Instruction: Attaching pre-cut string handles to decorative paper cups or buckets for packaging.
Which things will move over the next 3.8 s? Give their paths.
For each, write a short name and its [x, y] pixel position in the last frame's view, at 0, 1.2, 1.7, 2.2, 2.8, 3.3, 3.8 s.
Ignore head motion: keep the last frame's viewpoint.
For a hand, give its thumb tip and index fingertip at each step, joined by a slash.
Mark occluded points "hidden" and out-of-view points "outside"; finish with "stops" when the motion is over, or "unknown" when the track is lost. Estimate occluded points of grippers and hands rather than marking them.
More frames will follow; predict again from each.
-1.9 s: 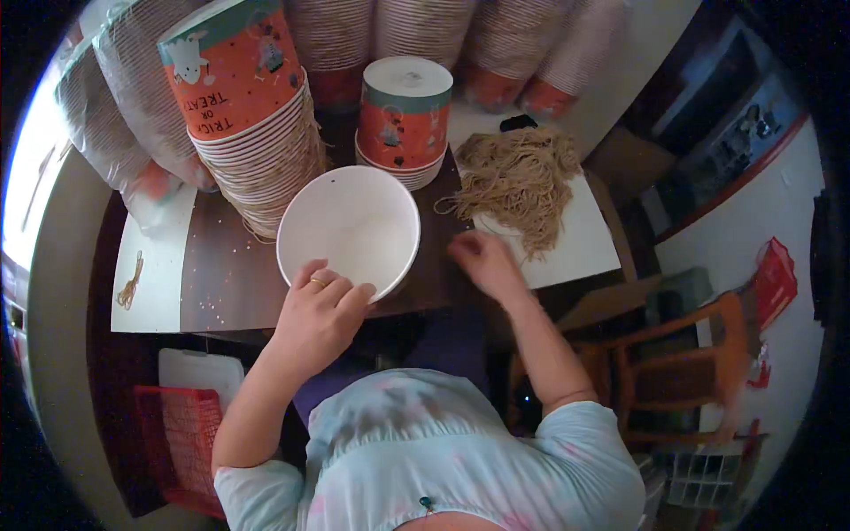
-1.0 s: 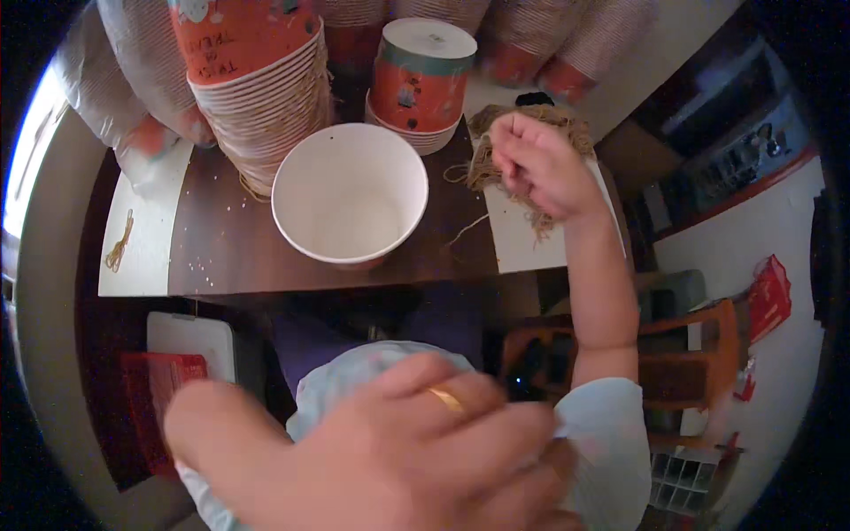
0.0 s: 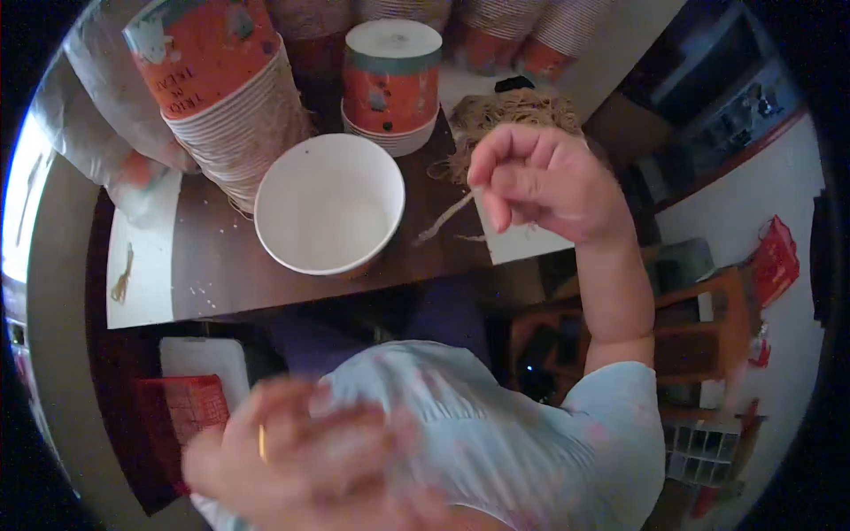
orange Halloween paper bucket: [329, 207] [329, 207] [329, 207] [329, 207] [387, 231] [384, 234] [393, 209]
piece of tan twine: [452, 212] [386, 334] [396, 335] [389, 317] [333, 200] [327, 204] [320, 210]
left hand: [400, 433]/[417, 393] [371, 320]/[395, 337] [389, 337]/[398, 342] [362, 313]/[360, 305] [303, 224]/[297, 205] [296, 204]/[305, 202] [312, 218]/[321, 213]
right hand: [496, 175]/[469, 176] [403, 336]/[395, 318] [407, 334]/[406, 326] [398, 301]/[396, 293] [335, 199]/[342, 202] [331, 204]/[341, 210] [325, 206]/[336, 215]

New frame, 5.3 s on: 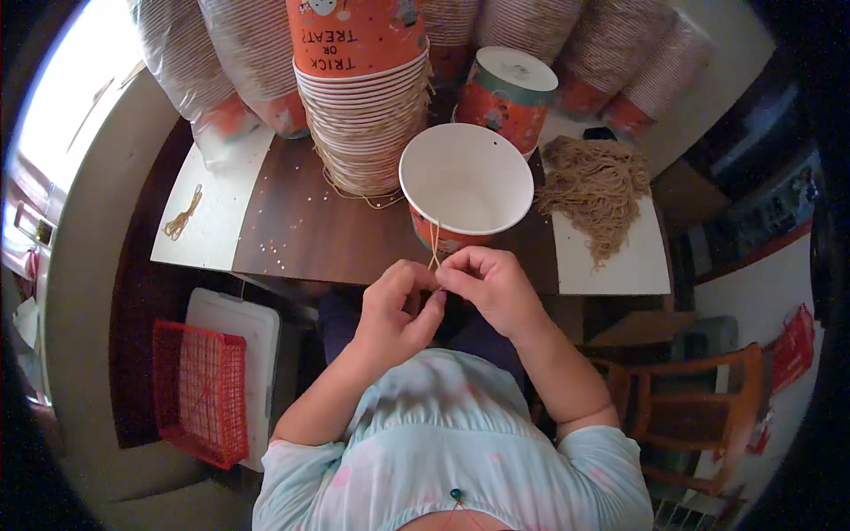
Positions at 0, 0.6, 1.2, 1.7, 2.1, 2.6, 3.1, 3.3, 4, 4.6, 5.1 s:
orange Halloween paper bucket: [464, 187] [460, 188] [428, 186] [424, 189] [430, 184] [431, 182] [435, 182] [431, 183] [436, 183] stops
piece of tan twine: [436, 250] [433, 255] [416, 258] [412, 260] [423, 259] [423, 249] [423, 248] [429, 249] [437, 249] [434, 250] [431, 254]
left hand: [435, 296]/[429, 287] [419, 261]/[423, 249] [414, 263]/[417, 263] [403, 263]/[407, 264] [409, 268]/[419, 267] [416, 275]/[410, 258] [404, 257]/[401, 251] [407, 257]/[405, 250] [432, 261]/[431, 250] stops
right hand: [438, 274]/[439, 276] [448, 273]/[453, 264] [425, 261]/[414, 249] [426, 252]/[407, 250] [430, 248]/[422, 252] [432, 242]/[424, 246] [444, 246]/[435, 246] [446, 246]/[441, 245] [438, 256]/[427, 256] [437, 261]/[431, 263] [445, 252]/[439, 257]

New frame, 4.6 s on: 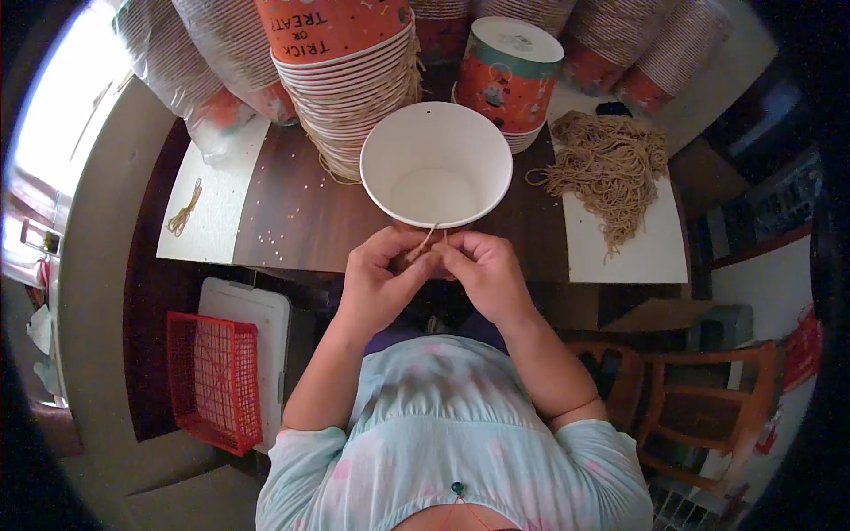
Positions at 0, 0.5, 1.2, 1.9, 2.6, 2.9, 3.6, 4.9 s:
orange Halloween paper bucket: [436, 169] [435, 168] [438, 171] [436, 171] [510, 179] [526, 179] [510, 175] [497, 229]
piece of tan twine: [433, 238] [430, 243] [434, 243] [429, 276] [411, 260] [467, 201] [519, 249] [449, 223]
left hand: [427, 251]/[426, 241] [427, 248]/[427, 237] [413, 252]/[417, 253] [414, 309]/[414, 309] [300, 278]/[301, 285] [452, 170]/[447, 187] [439, 210]/[451, 176] [417, 223]/[419, 202]
right hand: [436, 249]/[430, 251] [445, 240]/[439, 244] [455, 238]/[451, 241] [450, 269]/[449, 253] [534, 243]/[532, 234] [460, 221]/[443, 159] [496, 195]/[501, 150] [463, 208]/[466, 210]

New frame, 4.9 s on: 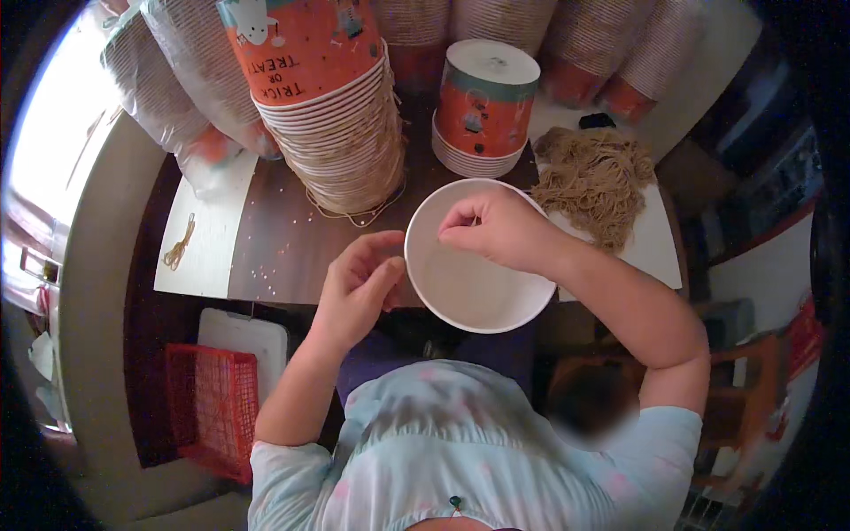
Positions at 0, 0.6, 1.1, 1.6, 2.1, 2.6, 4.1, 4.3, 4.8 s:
piece of tan twine: [432, 255] [419, 243] [426, 251] [448, 240] [417, 244] [412, 245] [413, 244] [412, 243] [431, 252]
left hand: [400, 257]/[401, 235] [393, 244]/[397, 243] [410, 250]/[415, 257] [396, 251]/[394, 237] [392, 250]/[395, 238] [395, 256]/[400, 239] [398, 255]/[401, 239] [397, 253]/[403, 237] [386, 264]/[392, 266]
right hand: [444, 239]/[448, 241] [434, 247]/[436, 244] [434, 257]/[435, 247] [434, 247]/[433, 243] [430, 239]/[430, 239] [423, 242]/[424, 243] [425, 242]/[432, 245] [420, 241]/[426, 244] [441, 322]/[435, 229]

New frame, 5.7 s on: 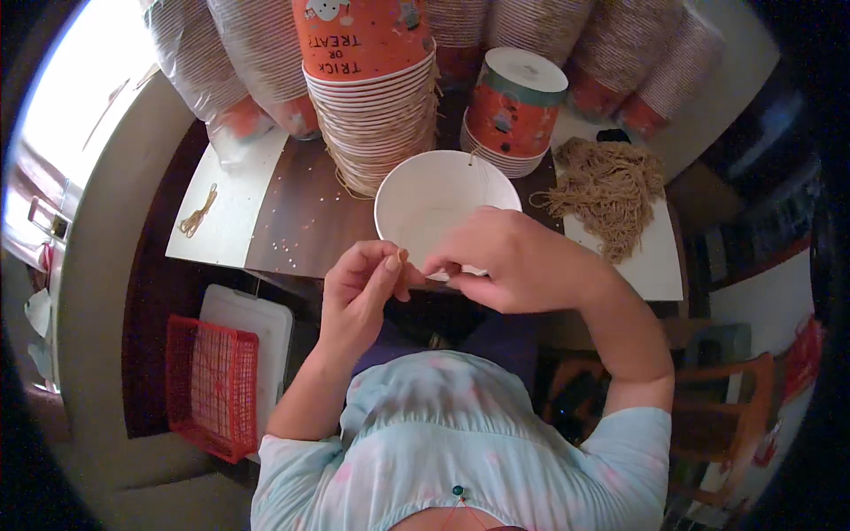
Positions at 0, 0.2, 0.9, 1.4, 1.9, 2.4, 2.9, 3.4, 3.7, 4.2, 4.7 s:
orange Halloween paper bucket: [446, 219] [461, 231] [455, 232] [434, 237] [371, 231] [370, 230] [370, 229] [383, 222] [386, 214] [419, 203] [423, 218]
piece of tan twine: [418, 267] [403, 271] [411, 279] [403, 307] [382, 301] [365, 246] [371, 240] [376, 235] [371, 235] [404, 269] [392, 265]
left hand: [396, 263]/[405, 258] [410, 274]/[417, 265] [396, 283]/[394, 280] [394, 320]/[387, 314] [382, 316]/[378, 313] [383, 315]/[378, 310] [393, 313]/[386, 304] [389, 309]/[386, 302] [392, 293]/[389, 290] [401, 278]/[395, 277] [363, 242]/[365, 243]
right hand: [456, 285]/[439, 268] [412, 271]/[399, 258] [433, 284]/[435, 276] [435, 331]/[431, 321] [406, 307]/[390, 304] [409, 297]/[392, 294] [410, 296]/[395, 295] [415, 291]/[403, 287] [421, 294]/[430, 279] [431, 294]/[440, 265] [413, 289]/[423, 284]

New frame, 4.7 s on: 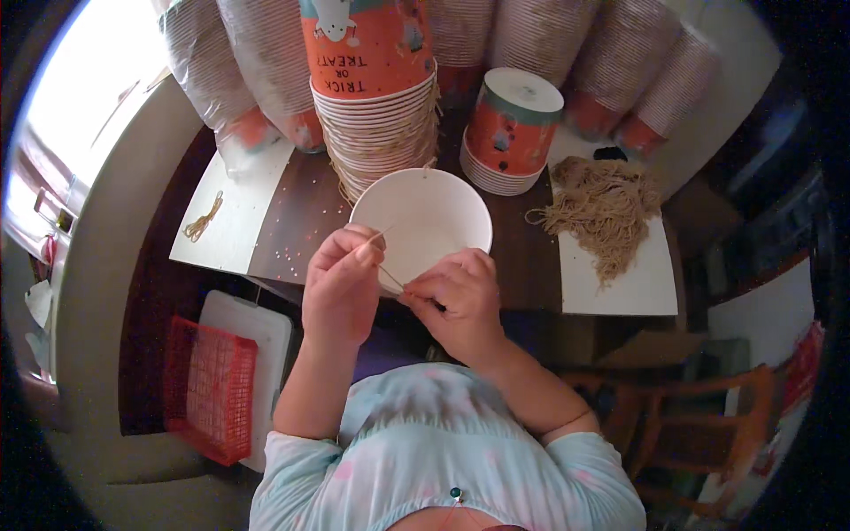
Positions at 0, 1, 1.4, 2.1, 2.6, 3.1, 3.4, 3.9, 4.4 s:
orange Halloween paper bucket: [421, 231] outside outside [373, 30] stops
orange Halloween paper bucket: [513, 122] [513, 122] [513, 122] [515, 121] [515, 106] [622, 44] [489, 203] [451, 224] [451, 224]
piece of tan twine: [390, 275] [425, 162] hidden hidden hidden hidden hidden hidden hidden
piece of tan twine: hidden hidden hidden hidden hidden hidden hidden [539, 218] [553, 190]
left hand: [363, 252]/[365, 253] [248, 83]/[163, 34] [345, 23]/[298, 1] [454, 181]/[422, 121] [522, 167]/[458, 118] [494, 149]/[459, 119] [474, 265]/[478, 241] [433, 293]/[444, 267] [516, 186]/[515, 173]
right hand: [410, 298]/[419, 294] [461, 120]/outside [416, 75]/[415, 6] [522, 117]/[532, 100] [512, 88]/[526, 75] [680, 111]/[682, 111] [533, 255]/[524, 254] [555, 213]/[557, 207] [579, 167]/[578, 168]

